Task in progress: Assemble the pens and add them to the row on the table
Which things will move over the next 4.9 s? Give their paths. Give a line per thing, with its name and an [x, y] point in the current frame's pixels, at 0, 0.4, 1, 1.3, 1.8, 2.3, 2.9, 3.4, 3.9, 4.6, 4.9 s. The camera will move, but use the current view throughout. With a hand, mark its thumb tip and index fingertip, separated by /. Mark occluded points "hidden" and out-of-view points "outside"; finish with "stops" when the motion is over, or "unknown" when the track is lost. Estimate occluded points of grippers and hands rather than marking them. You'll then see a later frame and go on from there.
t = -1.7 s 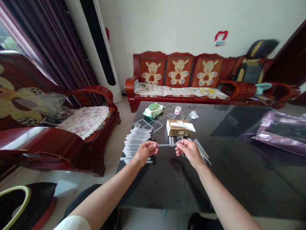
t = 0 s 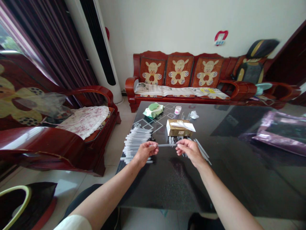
translucent white pen barrel: [165, 145] [165, 145] [166, 146] [166, 146] [166, 145] [168, 150] [166, 151] [165, 148] [167, 148] [163, 152] [163, 146]
left hand: [158, 145]/[157, 145] [158, 145]/[158, 145] [158, 145]/[157, 145] [158, 145]/[158, 145] [158, 145]/[157, 145] [162, 153]/[162, 153] [160, 156]/[162, 155] [159, 153]/[160, 152] [159, 152]/[160, 151] [159, 148]/[158, 145] [155, 141]/[156, 141]
right hand: [178, 143]/[177, 145] [177, 144]/[176, 145] [178, 141]/[177, 146] [177, 143]/[177, 146] [178, 142]/[177, 148] [177, 145]/[177, 149] [175, 144]/[175, 151] [178, 145]/[177, 148] [179, 145]/[178, 146] [174, 148]/[172, 151] [172, 150]/[171, 155]

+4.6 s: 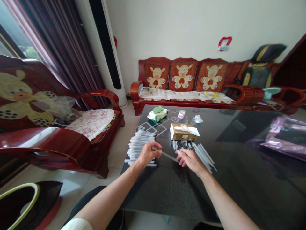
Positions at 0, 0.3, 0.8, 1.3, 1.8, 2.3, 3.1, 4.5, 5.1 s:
left hand: [163, 152]/[162, 148] [159, 144]/[160, 144] [159, 143]/[159, 146] [160, 143]/[161, 145] [160, 143]/[159, 146] [161, 144]/[161, 147] [163, 146]/[162, 150] stops
right hand: [178, 152]/[176, 155] [176, 153]/[175, 159] [173, 154]/[173, 163] [172, 156]/[170, 166] [169, 156]/[170, 166] [169, 158]/[167, 166] [167, 158]/[169, 166] [169, 157]/[171, 163] [170, 156]/[173, 167]

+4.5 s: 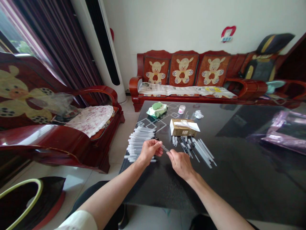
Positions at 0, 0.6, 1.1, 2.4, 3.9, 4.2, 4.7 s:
right hand: [168, 153]/[170, 159] [169, 152]/[172, 163] [168, 153]/[170, 165] [178, 155]/[179, 155] [182, 147]/[180, 145] [182, 147]/[180, 146] [181, 145]/[181, 149]

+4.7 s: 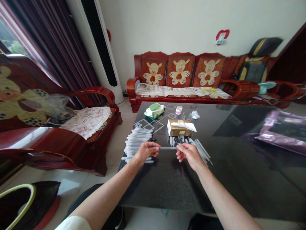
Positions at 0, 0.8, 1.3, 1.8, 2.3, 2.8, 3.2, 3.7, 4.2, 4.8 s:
translucent white pen barrel: [167, 148] [166, 148] [164, 154] [147, 164] [146, 164] [151, 164] stops
translucent white pen barrel: hidden hidden hidden hidden hidden hidden [201, 158] [195, 156] [169, 160] [169, 158]
left hand: [161, 148]/[161, 147] [160, 148]/[160, 147] [156, 153]/[158, 152] [148, 141]/[149, 141] [154, 145]/[155, 145] [159, 151]/[161, 149] [160, 154]/[162, 152] [161, 152]/[163, 150] [164, 149]/[162, 151] [164, 151]/[162, 150]
right hand: [178, 146]/[178, 150] [177, 147]/[176, 147] [173, 154]/[173, 156] [161, 164]/[161, 167] [157, 165]/[158, 164] [190, 147]/[189, 149] [203, 154]/[203, 155] [196, 153]/[197, 156] [181, 156]/[180, 159] [191, 145]/[190, 144]

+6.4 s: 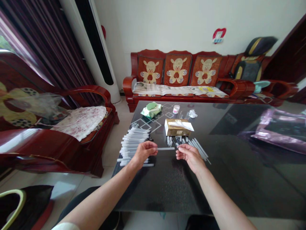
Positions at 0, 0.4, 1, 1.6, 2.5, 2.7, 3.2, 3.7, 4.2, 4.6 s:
right hand: [179, 148]/[178, 148] [177, 148]/[177, 147] [177, 148]/[176, 147] [177, 148]/[176, 147] [177, 148]/[176, 149] [177, 148]/[176, 149] [177, 147]/[176, 148] [191, 151]/[190, 154] [181, 152]/[181, 152] [182, 151]/[183, 152]

